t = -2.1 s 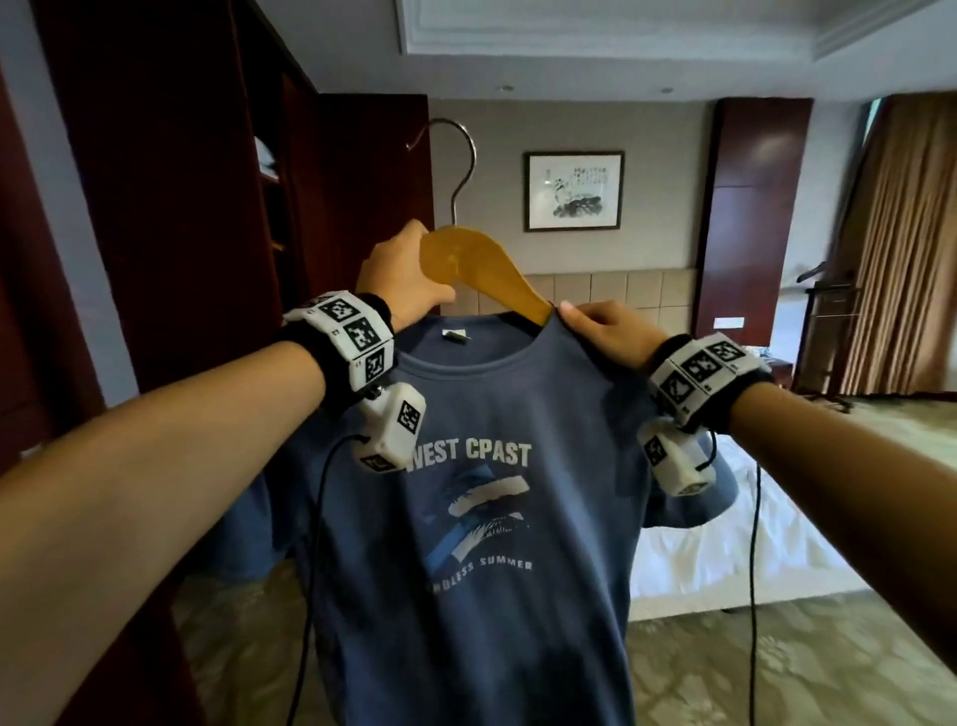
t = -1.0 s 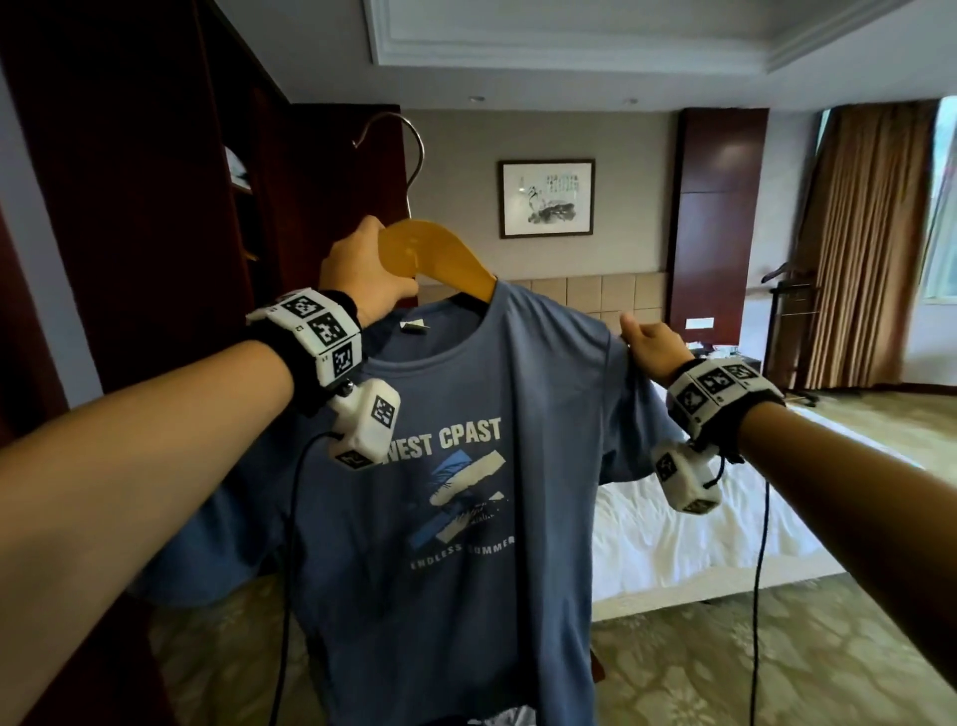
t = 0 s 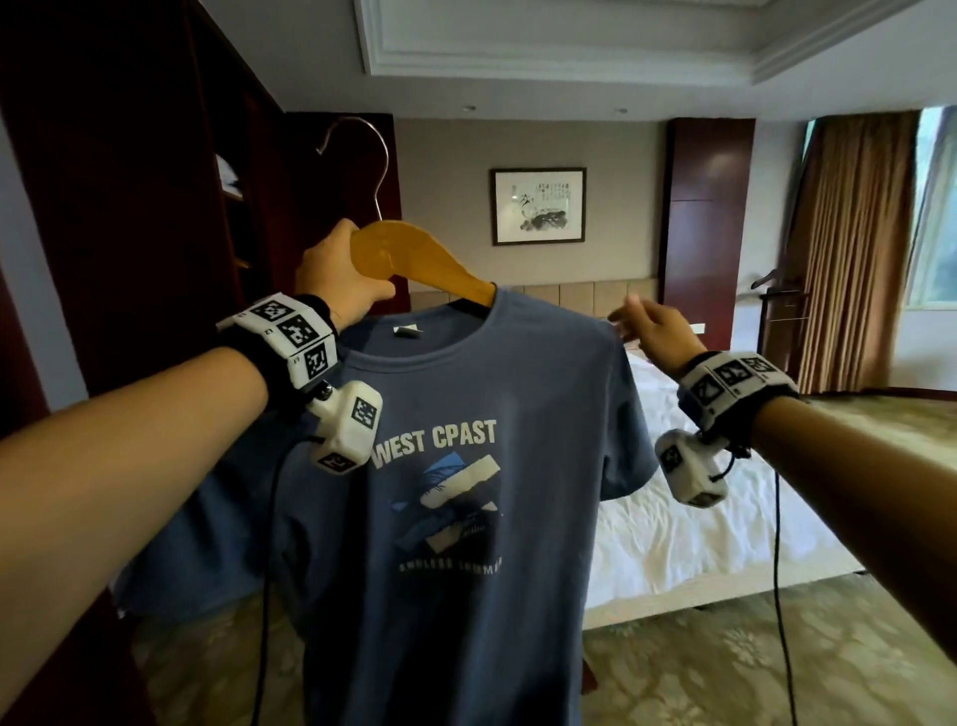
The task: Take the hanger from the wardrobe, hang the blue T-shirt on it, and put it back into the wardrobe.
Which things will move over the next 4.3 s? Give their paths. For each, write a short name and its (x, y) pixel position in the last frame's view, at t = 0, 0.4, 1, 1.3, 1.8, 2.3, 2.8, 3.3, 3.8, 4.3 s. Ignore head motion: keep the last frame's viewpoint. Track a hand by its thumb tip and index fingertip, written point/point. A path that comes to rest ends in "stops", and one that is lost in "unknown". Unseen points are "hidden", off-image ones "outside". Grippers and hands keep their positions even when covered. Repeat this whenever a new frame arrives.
blue T-shirt: (441, 509) (453, 504) (438, 510) (463, 528) (508, 538) (472, 514) (479, 514) (481, 539) (444, 569) (268, 652)
light wooden hanger: (392, 247) (393, 248) (411, 250) (449, 255) (498, 276) (507, 256) (508, 253) (463, 263) (452, 284) (222, 285)
left hand: (392, 286)/(369, 248) (394, 287)/(371, 251) (412, 285)/(391, 249) (446, 292)/(424, 256) (312, 415)/(315, 370) (261, 397)/(284, 396) (244, 365)/(268, 351) (441, 319)/(419, 269) (430, 327)/(409, 280) (188, 356)/(156, 293)
right hand: (626, 299)/(610, 322) (569, 310)/(572, 313) (517, 314)/(529, 284) (476, 301)/(488, 261) (520, 320)/(526, 298) (525, 302)/(529, 274) (526, 304)/(534, 282) (481, 317)/(496, 283) (520, 386)/(524, 370) (353, 403)/(367, 388)

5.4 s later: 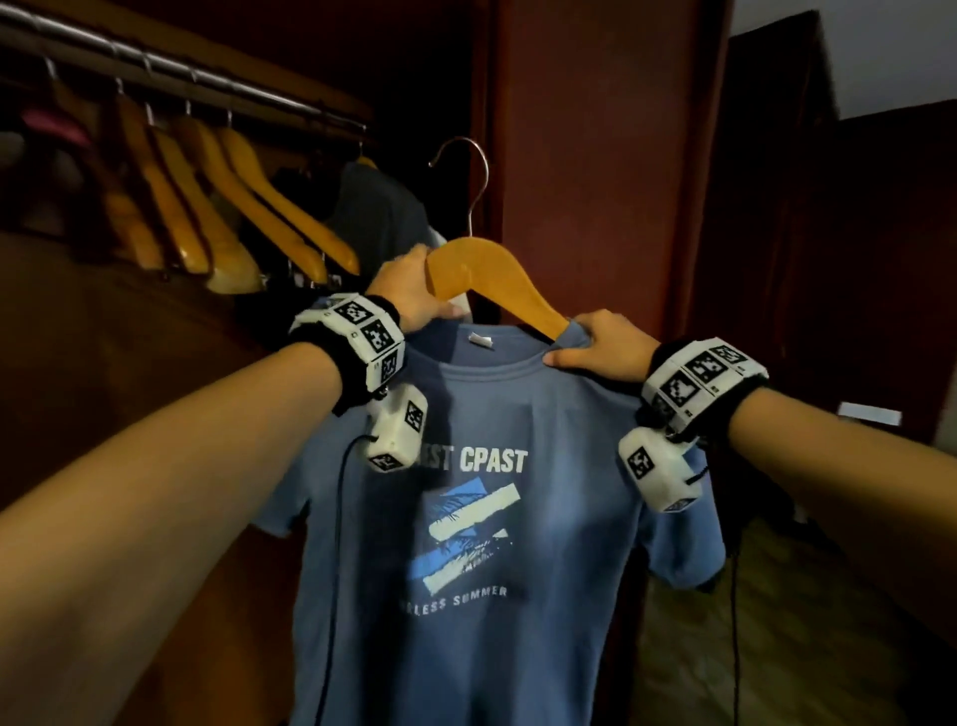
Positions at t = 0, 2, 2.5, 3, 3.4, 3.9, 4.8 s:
blue T-shirt: (467, 531) (314, 391) (323, 385) (302, 400) (303, 406) (291, 424) (291, 424)
light wooden hanger: (471, 262) (283, 166) (274, 173) stops
bunch of empty wooden hangers: (224, 202) (125, 175) (122, 176) (134, 178) (160, 172) (203, 197) (171, 202)
left hand: (466, 309)/(435, 264) (223, 277)/(244, 258) (224, 269)/(250, 249) (236, 275)/(268, 244) (249, 265)/(249, 207) (211, 246)/(176, 208) outside
right hand: (543, 358)/(564, 354) (314, 239)/(341, 222) (318, 249)/(323, 247) (286, 237)/(313, 252) (290, 233)/(313, 245) (240, 166)/(257, 188) (140, 200)/(115, 177)

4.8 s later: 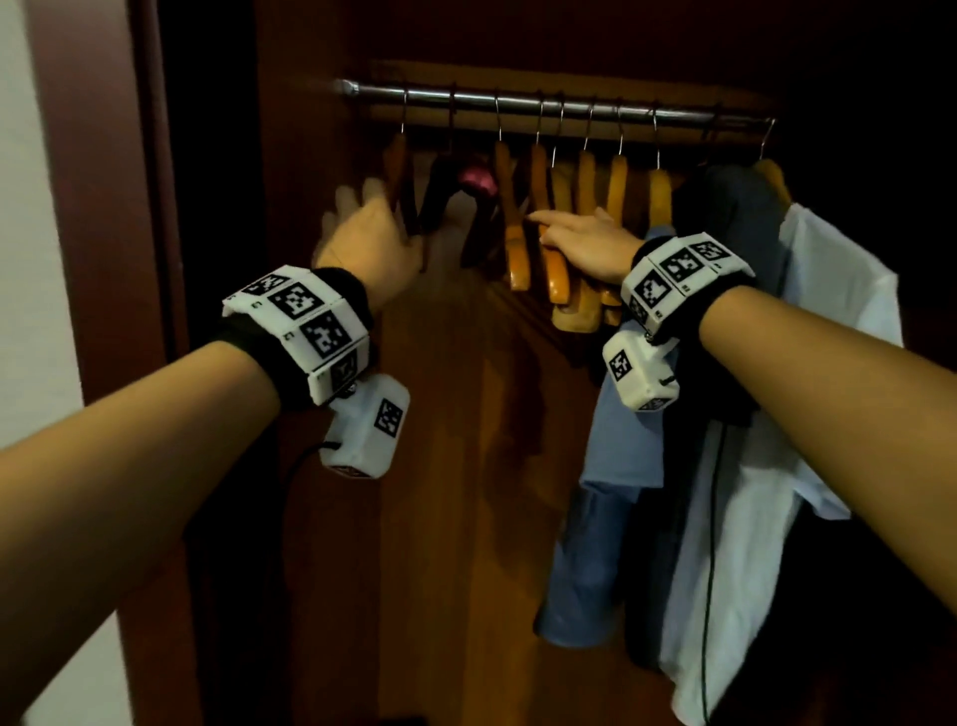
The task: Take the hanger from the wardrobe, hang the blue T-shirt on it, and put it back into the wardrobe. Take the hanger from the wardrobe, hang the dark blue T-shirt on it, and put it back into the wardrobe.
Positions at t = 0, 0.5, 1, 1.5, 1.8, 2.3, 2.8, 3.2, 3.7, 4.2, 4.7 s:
brown wooden hanger with crossbar: (399, 168) (399, 166) (381, 138) (368, 129) (376, 200) (434, 457) outside hidden hidden hidden hidden
left hand: (415, 236)/(380, 196) (379, 236)/(365, 211) (361, 200)/(351, 169) (346, 188)/(330, 155) (338, 217)/(334, 206) (367, 382)/(373, 381) outside unknown
right hand: (544, 232)/(529, 215) (548, 237)/(534, 217) (548, 237)/(535, 217) (551, 238)/(539, 217) (560, 236)/(549, 222) (587, 370)/(595, 381) outside unknown

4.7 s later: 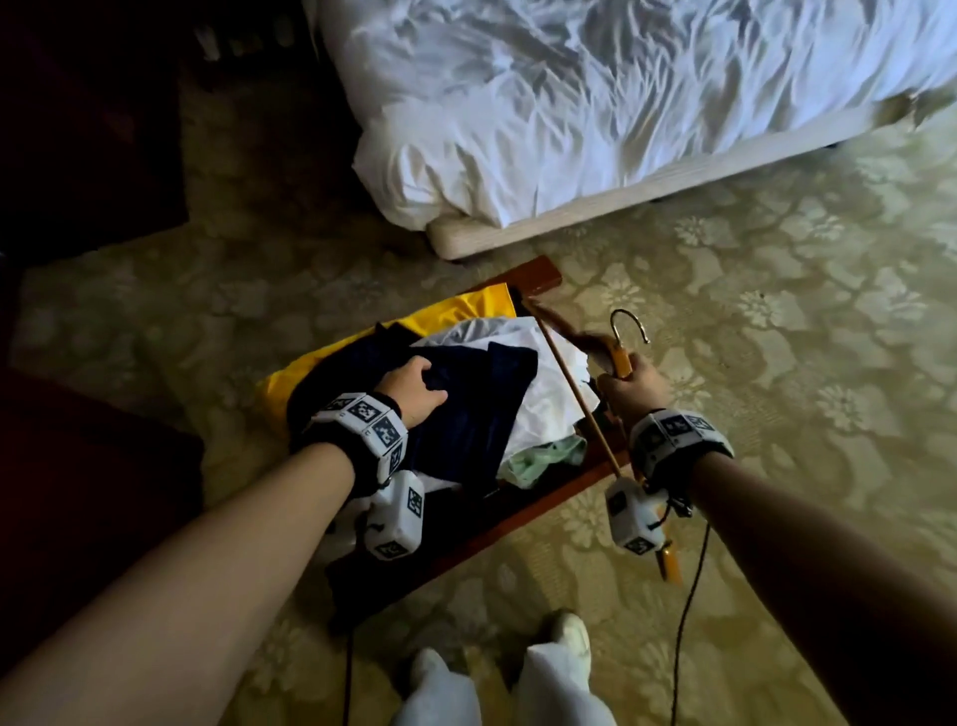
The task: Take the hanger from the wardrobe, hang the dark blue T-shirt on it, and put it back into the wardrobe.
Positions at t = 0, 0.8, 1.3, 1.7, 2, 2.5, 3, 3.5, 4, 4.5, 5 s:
brown wooden hanger with crossbar: (613, 359) (601, 377) (595, 379) (586, 377) (591, 379) (592, 377) (581, 385) (510, 283) outside hidden hidden
dark blue T-shirt: (441, 407) (441, 407) (441, 407) (407, 404) (408, 404) (404, 405) (385, 398) (356, 385) (256, 109) outside hidden
left hand: (445, 389)/(427, 364) (504, 460)/(479, 422) (497, 458)/(473, 437) (475, 456)/(474, 457) (497, 473)/(480, 449) (464, 469)/(460, 440) (424, 413)/(434, 410) (279, 287)/(310, 284) unknown
right hand: (593, 377)/(605, 371) (595, 395)/(591, 389) (587, 396)/(585, 390) (574, 401)/(577, 393) (577, 401)/(581, 393) (581, 399)/(581, 395) (570, 406)/(573, 402) (479, 315)/(497, 316) outside unknown

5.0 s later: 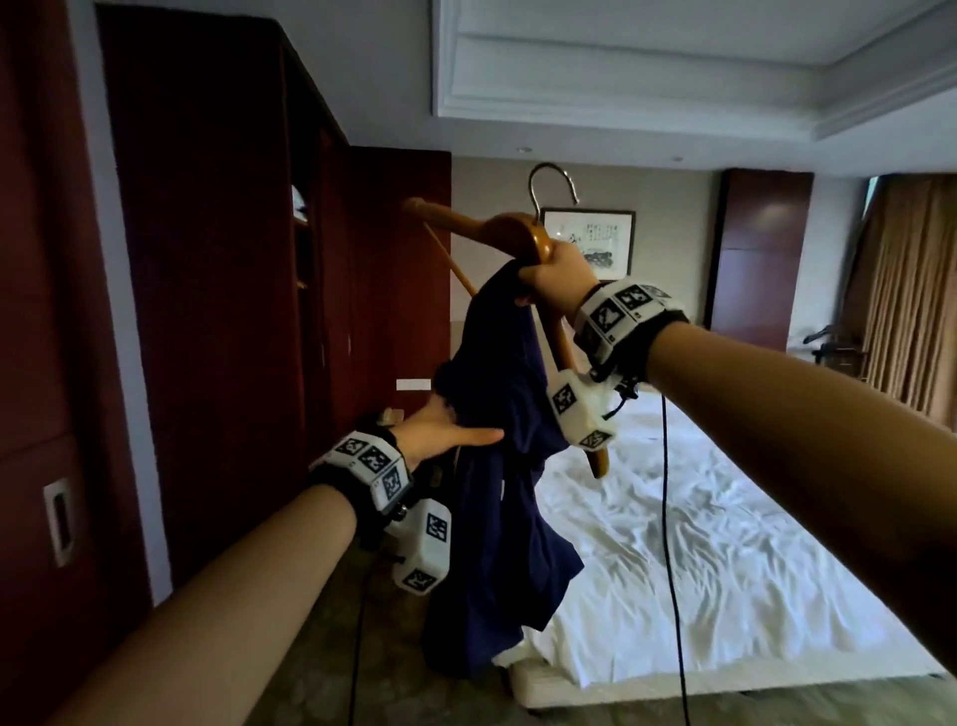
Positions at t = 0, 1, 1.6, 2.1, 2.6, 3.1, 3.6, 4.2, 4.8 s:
brown wooden hanger with crossbar: (520, 238) (580, 295) (615, 249) (600, 319) (550, 312) (602, 294) (661, 285) (651, 323) (584, 319)
dark blue T-shirt: (498, 472) (518, 426) (534, 368) (518, 473) (476, 518) (511, 517) (521, 495) (470, 570) (441, 596)
left hand: (508, 432)/(464, 387) (511, 315)/(510, 323) (500, 420)/(508, 386) (495, 343)/(507, 342) (509, 361)/(502, 367) (412, 378)/(413, 377) (389, 387)/(386, 386) (483, 389)/(488, 406) (444, 402)/(447, 412)
right hand: (528, 280)/(519, 276) (542, 330)/(549, 313) (580, 287)/(589, 281) (563, 341)/(573, 343) (532, 347)/(536, 339) (581, 326)/(587, 317) (636, 317)/(644, 308) (625, 336)/(626, 335) (590, 305)/(573, 324)

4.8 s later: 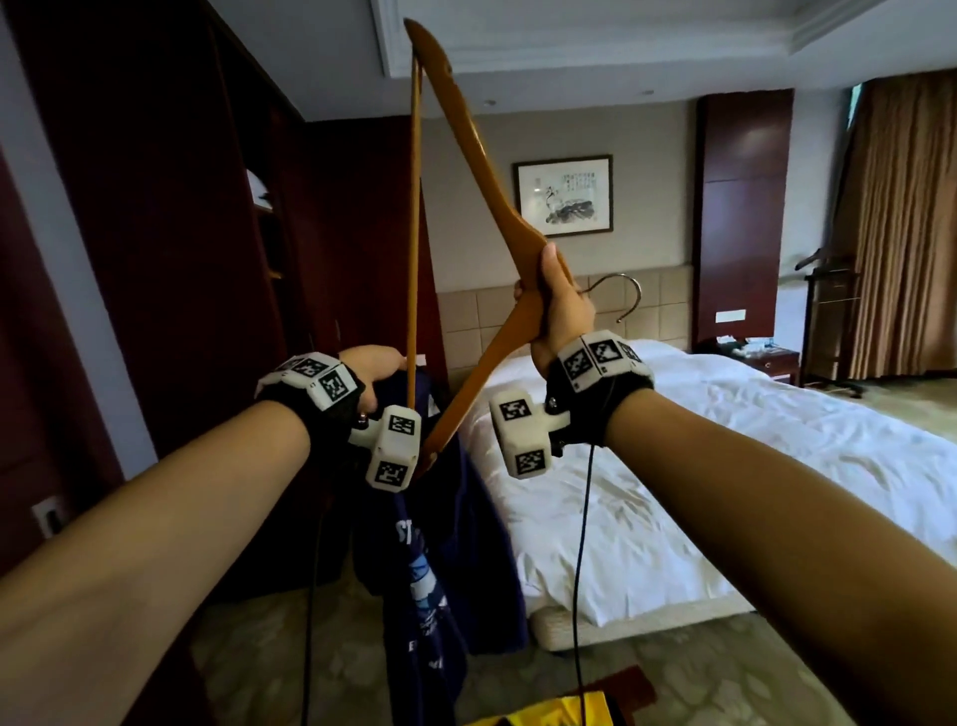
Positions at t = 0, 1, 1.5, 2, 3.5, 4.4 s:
brown wooden hanger with crossbar: (535, 266) (487, 297) (497, 320) (534, 313) (495, 319) (462, 303)
dark blue T-shirt: (434, 561) (403, 477) (422, 490) (463, 522) (483, 564) (467, 548)
left hand: (408, 372)/(412, 382) (340, 245)/(355, 255) (251, 230)/(302, 258) (303, 333)/(314, 310) (335, 363)/(341, 378) (452, 346)/(444, 329)
right hand: (538, 251)/(526, 274) (492, 281)/(489, 302) (474, 324)/(488, 320) (502, 326)/(514, 318) (461, 341)/(479, 332) (528, 312)/(527, 341)

